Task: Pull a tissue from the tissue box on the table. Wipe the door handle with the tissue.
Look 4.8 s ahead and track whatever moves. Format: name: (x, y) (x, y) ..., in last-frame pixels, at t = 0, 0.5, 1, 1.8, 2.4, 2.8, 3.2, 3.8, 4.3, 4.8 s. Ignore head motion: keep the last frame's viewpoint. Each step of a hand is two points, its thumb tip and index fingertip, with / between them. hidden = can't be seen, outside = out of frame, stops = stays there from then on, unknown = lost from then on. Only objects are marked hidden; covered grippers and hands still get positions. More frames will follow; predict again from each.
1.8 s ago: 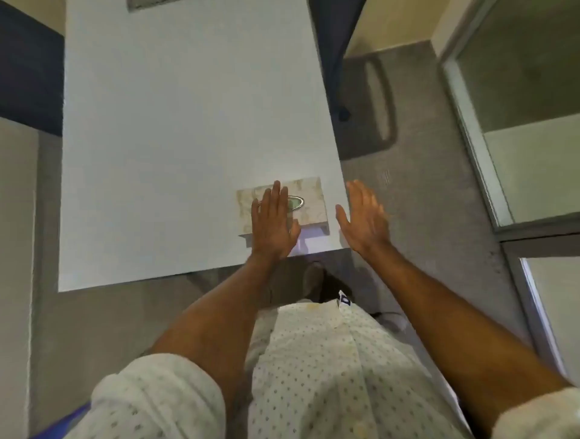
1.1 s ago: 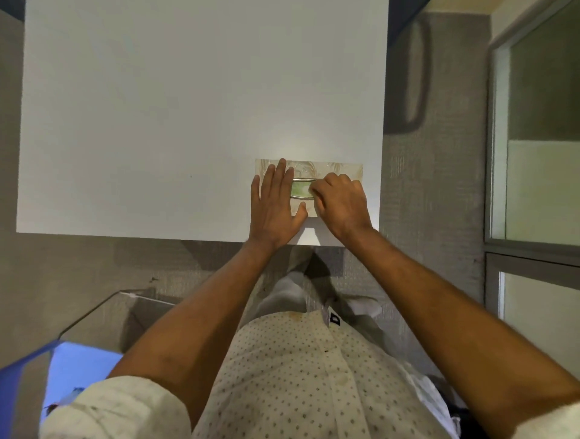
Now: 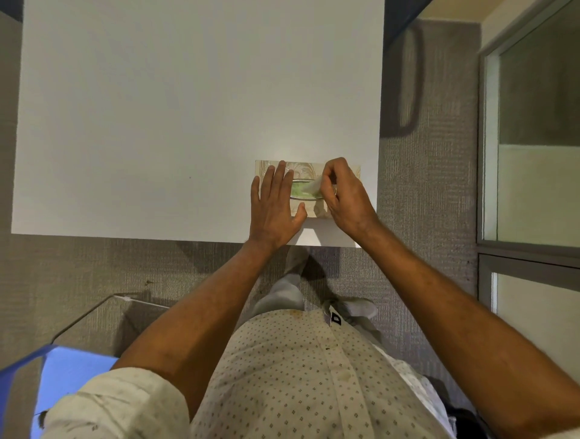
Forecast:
white paper tissue: (314, 187) (369, 186) outside outside outside outside outside outside outside outside
left hand: (300, 205)/(287, 174) (340, 170)/(347, 175) outside outside outside outside outside outside outside outside
right hand: (324, 176)/(324, 180) (403, 160)/(396, 159) outside outside outside outside outside outside outside outside

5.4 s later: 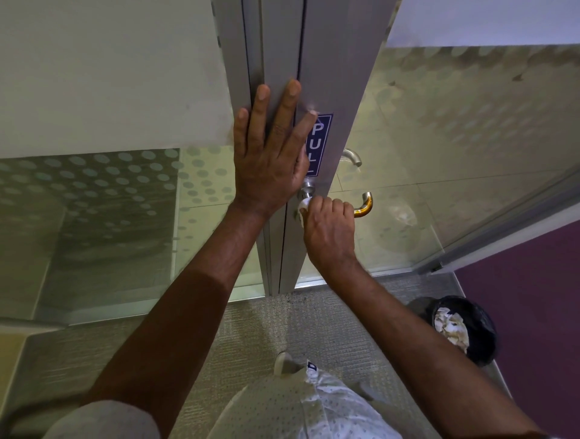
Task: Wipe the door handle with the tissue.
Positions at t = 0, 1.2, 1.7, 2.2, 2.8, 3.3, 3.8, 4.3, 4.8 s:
white paper tissue: (304, 209) (307, 204) (303, 207) (306, 206) (315, 222) (334, 217) (344, 211) (348, 214) (347, 216)
left hand: (301, 135)/(300, 96) (301, 131)/(290, 81) (301, 132)/(290, 86) (298, 131)/(287, 89) (299, 131)/(287, 85) (302, 132)/(292, 87) (299, 134)/(288, 86) (296, 134)/(286, 89) (297, 132)/(282, 88)
right hand: (311, 209)/(317, 212) (314, 212)/(317, 211) (309, 206)/(318, 211) (305, 202)/(324, 219) (312, 214)/(334, 214) (333, 213)/(345, 208) (352, 208)/(347, 202) (350, 216)/(346, 203) (350, 218)/(351, 210)

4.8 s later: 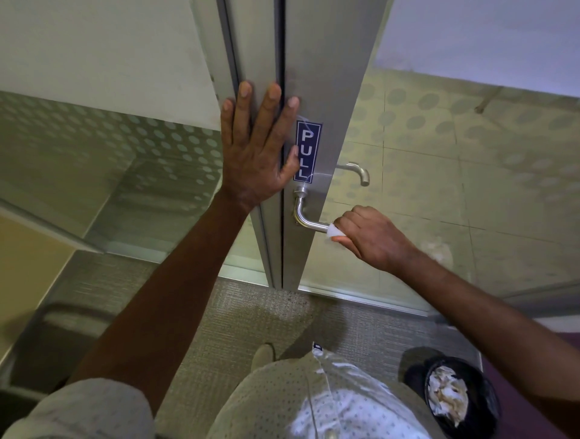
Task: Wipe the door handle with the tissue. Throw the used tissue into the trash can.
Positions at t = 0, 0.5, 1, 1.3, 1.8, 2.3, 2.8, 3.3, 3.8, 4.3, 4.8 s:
white paper tissue: (334, 232) (341, 246) (342, 236) (335, 243) (346, 225) (353, 226) (351, 220) (349, 221) (365, 230) (443, 287) (537, 385)
left hand: (292, 135)/(277, 89) (291, 135)/(279, 89) (294, 138)/(282, 90) (294, 138)/(283, 91) (291, 136)/(282, 91) (291, 135)/(281, 90) (292, 138)/(282, 94) (292, 141)/(286, 97) (298, 148)/(288, 100) (413, 212)/(422, 163) (517, 340)/(538, 319)
right hand: (334, 234)/(342, 227) (333, 234)/(348, 231) (338, 236)/(349, 231) (328, 230)/(354, 238) (361, 211)/(350, 218) (367, 224)/(348, 217) (362, 207)/(345, 216) (358, 205)/(354, 226) (378, 225)/(362, 244) (451, 295)/(448, 288) (546, 397)/(548, 389)

